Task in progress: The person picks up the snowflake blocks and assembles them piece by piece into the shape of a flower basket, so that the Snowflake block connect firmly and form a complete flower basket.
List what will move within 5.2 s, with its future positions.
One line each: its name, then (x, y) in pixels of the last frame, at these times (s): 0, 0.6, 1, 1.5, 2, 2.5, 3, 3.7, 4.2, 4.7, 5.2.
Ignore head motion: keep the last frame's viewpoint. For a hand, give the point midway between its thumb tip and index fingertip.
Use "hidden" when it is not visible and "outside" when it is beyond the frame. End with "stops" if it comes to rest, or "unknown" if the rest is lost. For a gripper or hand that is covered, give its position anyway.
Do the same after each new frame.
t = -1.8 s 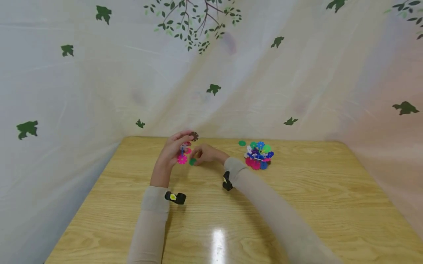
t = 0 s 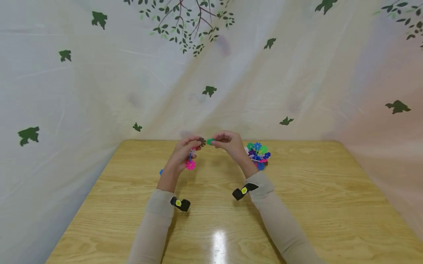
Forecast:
multicolored snowflake block chain: (193, 153) (193, 152) (194, 151) (194, 152) (192, 154) (176, 152) (167, 149) (168, 150) (176, 150) (183, 151) (189, 153)
green snowflake block: (210, 142) (208, 142) (207, 141) (205, 143) (205, 144) (190, 138) (180, 135) (182, 136) (189, 138) (196, 139) (202, 142)
blue snowflake block: (161, 172) (161, 172) (161, 172) (161, 172) (161, 172) (161, 172) (161, 172) (166, 176) (186, 177) (205, 162) (213, 146)
left hand: (202, 140) (202, 140) (203, 139) (203, 140) (202, 141) (186, 136) (176, 134) (178, 135) unknown
right hand: (212, 141) (211, 142) (210, 142) (209, 142) (207, 143) (195, 156) (174, 171) (170, 178) (186, 176) (206, 160) (214, 143)

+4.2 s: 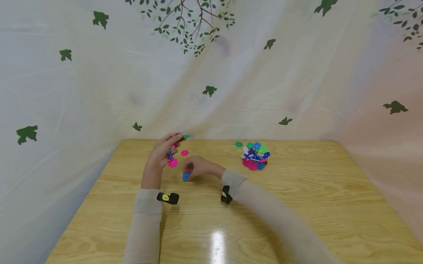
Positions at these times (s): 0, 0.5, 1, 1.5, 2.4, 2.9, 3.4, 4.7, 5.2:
multicolored snowflake block chain: (176, 150) (184, 151) (190, 153) (191, 153) (194, 155) (195, 154) (211, 161) (196, 154) (193, 154)
green snowflake block: (189, 138) (196, 139) (202, 142) (204, 144) (207, 144) hidden hidden (210, 142) (208, 142)
blue snowflake block: (186, 177) (206, 161) (214, 145) (213, 144) (213, 144) (213, 142) (212, 143) (214, 139) (211, 139)
right hand: (186, 176) (206, 160) (215, 143) (214, 142) (215, 140) (215, 139) (211, 137) (215, 136) (211, 141)

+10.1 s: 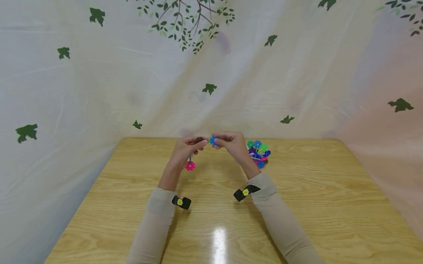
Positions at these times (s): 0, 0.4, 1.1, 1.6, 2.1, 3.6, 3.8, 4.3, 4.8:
multicolored snowflake block chain: (192, 152) (191, 152) (195, 154) (188, 152) (173, 149) (194, 156) (196, 157) stops
blue snowflake block: (213, 141) (212, 141) (212, 140) (202, 135) (184, 132) (205, 139) stops
pink snowflake block: hidden hidden hidden hidden (183, 151) (213, 144) (215, 139) stops
left hand: (207, 140) (207, 140) (209, 139) (200, 135) (183, 131) (202, 138) stops
right hand: (214, 137) (213, 137) (214, 136) (202, 133) (191, 141) (213, 142) (216, 137) (214, 138) (214, 140)

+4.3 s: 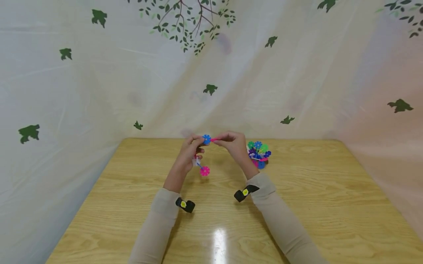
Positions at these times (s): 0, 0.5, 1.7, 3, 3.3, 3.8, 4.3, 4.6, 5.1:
green snowflake block: (239, 143) (239, 143) (239, 143) (240, 143) (239, 143) (237, 146) (235, 149) (232, 152) (226, 143)
multicolored snowflake block basket: (256, 155) (256, 155) (256, 155) (268, 151) stops
right hand: (215, 139) (214, 140) (230, 131) (239, 141) (239, 144) (238, 147) (235, 151) (232, 152) (226, 141)

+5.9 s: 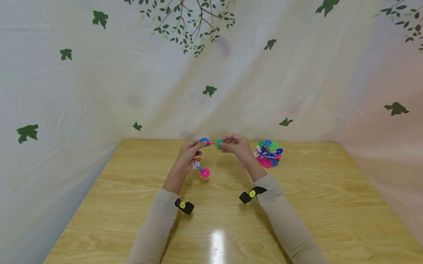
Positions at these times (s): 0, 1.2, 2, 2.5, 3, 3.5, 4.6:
left hand: (207, 142) (209, 142) (210, 142) (211, 142) (211, 143) (206, 141) (205, 159)

